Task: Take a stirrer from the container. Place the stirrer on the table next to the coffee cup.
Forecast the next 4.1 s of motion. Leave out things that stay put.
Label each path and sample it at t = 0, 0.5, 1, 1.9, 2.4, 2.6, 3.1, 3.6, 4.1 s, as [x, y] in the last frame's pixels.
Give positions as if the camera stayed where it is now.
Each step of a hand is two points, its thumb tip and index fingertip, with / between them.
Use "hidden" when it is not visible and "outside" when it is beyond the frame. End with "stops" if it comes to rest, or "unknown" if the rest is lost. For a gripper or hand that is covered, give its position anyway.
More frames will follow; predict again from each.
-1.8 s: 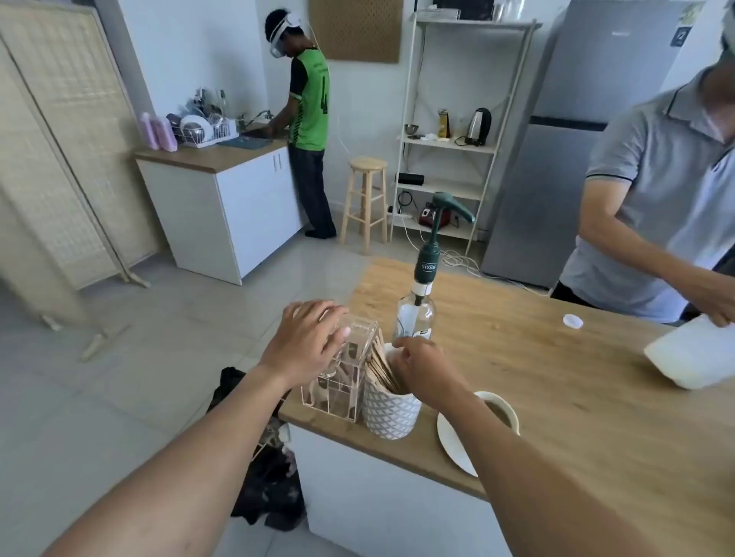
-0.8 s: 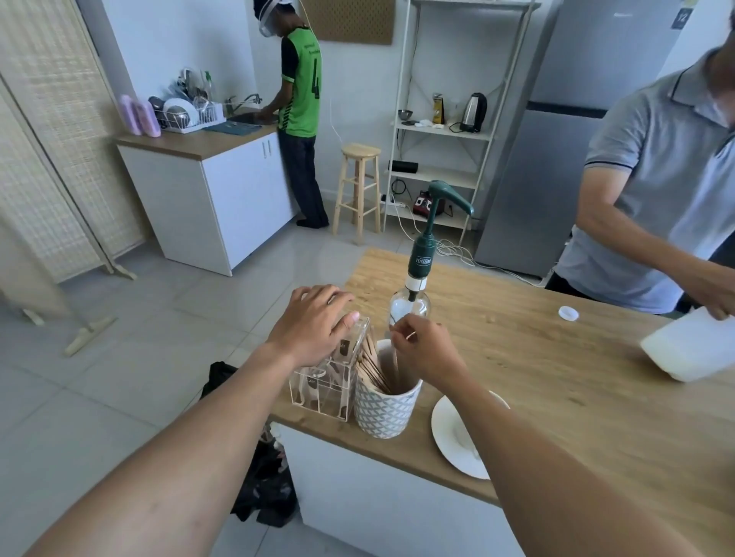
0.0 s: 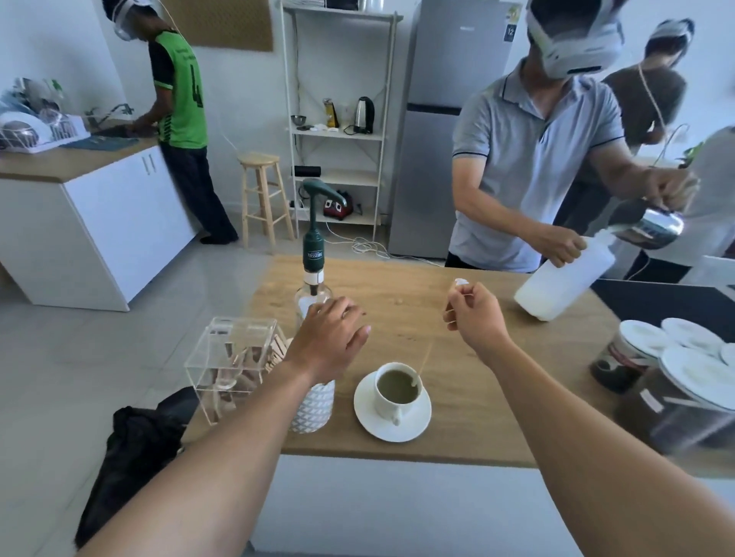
wooden stirrer: [431, 348] [452, 356] [444, 373] [421, 402] [419, 406] stops
left hand: [367, 326]/[361, 317] [397, 378]/[383, 338] [397, 427]/[373, 367] [381, 446]/[354, 397] [382, 445]/[355, 396] [381, 442]/[354, 395] [376, 435]/[362, 396] [379, 437]/[362, 404] [382, 436]/[364, 405]
right hand: [457, 291]/[453, 298] [463, 323]/[453, 319] [451, 343]/[442, 341] [422, 383]/[418, 379] [418, 380]/[416, 382] [434, 372]/[429, 381] [423, 396]/[424, 381] [401, 418]/[407, 371] [399, 414]/[402, 371]

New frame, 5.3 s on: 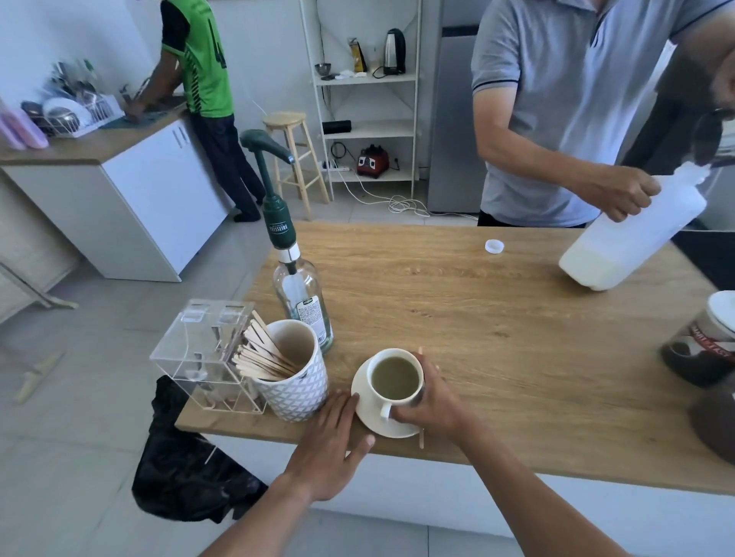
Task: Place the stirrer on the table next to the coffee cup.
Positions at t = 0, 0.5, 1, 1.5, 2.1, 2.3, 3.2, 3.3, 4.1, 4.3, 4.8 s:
white coffee cup: [395, 381] [394, 364] [390, 301] [340, 249] [302, 213] [305, 210] [301, 215] [301, 215] [364, 259] [391, 276] [406, 327]
left hand: [370, 436]/[356, 390] [369, 420]/[358, 381] [333, 337]/[329, 353] [251, 121]/[253, 124] [268, 115]/[303, 189] [270, 123]/[302, 176] [242, 98]/[287, 161] [231, 118]/[290, 179] [334, 289]/[340, 247] [372, 314]/[384, 260] [400, 362]/[399, 307]
right hand: [390, 414]/[397, 360] [381, 401]/[397, 342] [375, 333]/[397, 291] [314, 279]/[353, 236] [272, 241]/[318, 195] [276, 237]/[321, 193] [270, 247]/[318, 197] [272, 248]/[317, 198] [347, 296]/[370, 241] [376, 313]/[397, 256] [401, 368]/[414, 306]

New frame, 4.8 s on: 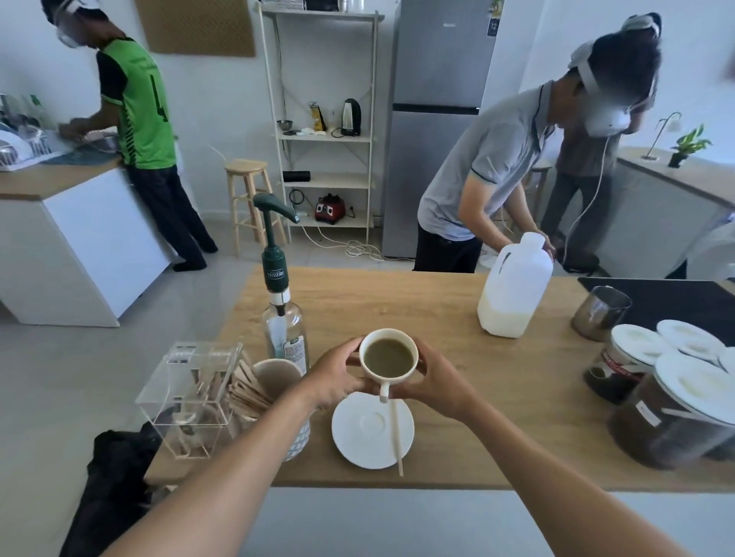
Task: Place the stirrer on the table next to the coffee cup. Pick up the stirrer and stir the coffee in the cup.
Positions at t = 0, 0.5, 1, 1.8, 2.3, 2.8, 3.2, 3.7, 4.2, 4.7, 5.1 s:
wooden stirrer: [397, 434] [397, 434] [397, 434] [397, 434] [404, 440] [413, 374] [405, 383] [381, 390] [373, 392] [368, 392] [377, 388]
white coffee cup: [388, 361] [376, 401] [373, 413] stops
left hand: [384, 393]/[380, 344] [380, 433]/[368, 386] [373, 445]/[368, 396] [346, 443]/[339, 408] [346, 462]/[329, 426] [343, 464]/[332, 431] stops
right hand: [386, 398]/[394, 343] [375, 430]/[377, 380] [374, 443]/[380, 390] [393, 455]/[413, 462] [419, 449]/[423, 462] [439, 371]/[440, 378] [430, 366]/[429, 372] [400, 374]/[395, 381] [397, 377]/[389, 385] [394, 374]/[385, 383] [401, 369]/[393, 378]

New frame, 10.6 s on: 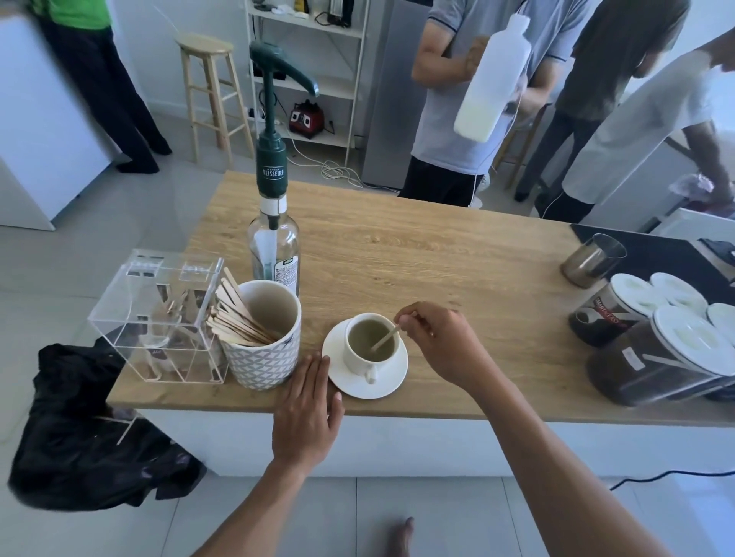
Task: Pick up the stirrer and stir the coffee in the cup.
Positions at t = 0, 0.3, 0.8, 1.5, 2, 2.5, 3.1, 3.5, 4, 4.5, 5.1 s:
wooden stirrer: [394, 331] [401, 333] [396, 323] [395, 331] [395, 320] [403, 323] [407, 320] [402, 316] [398, 331] [404, 317] [411, 325]
right hand: [405, 318]/[396, 324] [412, 314]/[403, 323] [408, 310]/[399, 319] [408, 310]/[399, 321] [411, 305]/[402, 312] [421, 302]/[410, 309] [419, 302]/[409, 312] [412, 301]/[403, 307] [408, 314]/[399, 322] [414, 305]/[403, 308] [424, 311]/[414, 317]

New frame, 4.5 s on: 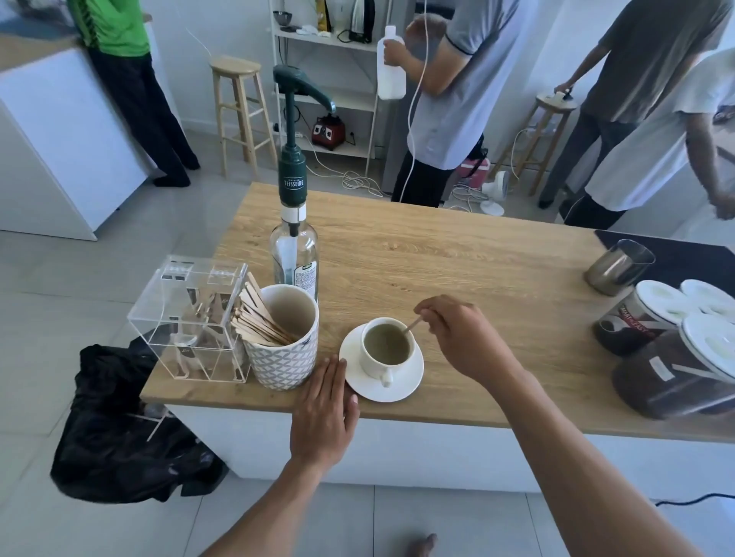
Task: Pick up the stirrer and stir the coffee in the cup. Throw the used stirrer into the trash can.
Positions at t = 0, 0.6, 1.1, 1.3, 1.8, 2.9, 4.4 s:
wooden stirrer: [418, 320] [425, 329] [414, 334] [425, 339] [433, 330] [478, 347] outside
left hand: [349, 396]/[342, 364] [350, 396]/[342, 364] [351, 395]/[343, 366] [350, 395]/[335, 362] [349, 396]/[340, 358] [350, 357]/[336, 327] outside
right hand: [428, 309]/[417, 313] [437, 315]/[428, 321] [427, 327]/[416, 329] [442, 329]/[429, 330] [454, 321]/[442, 319] [507, 346]/[487, 335] outside/[3, 238]

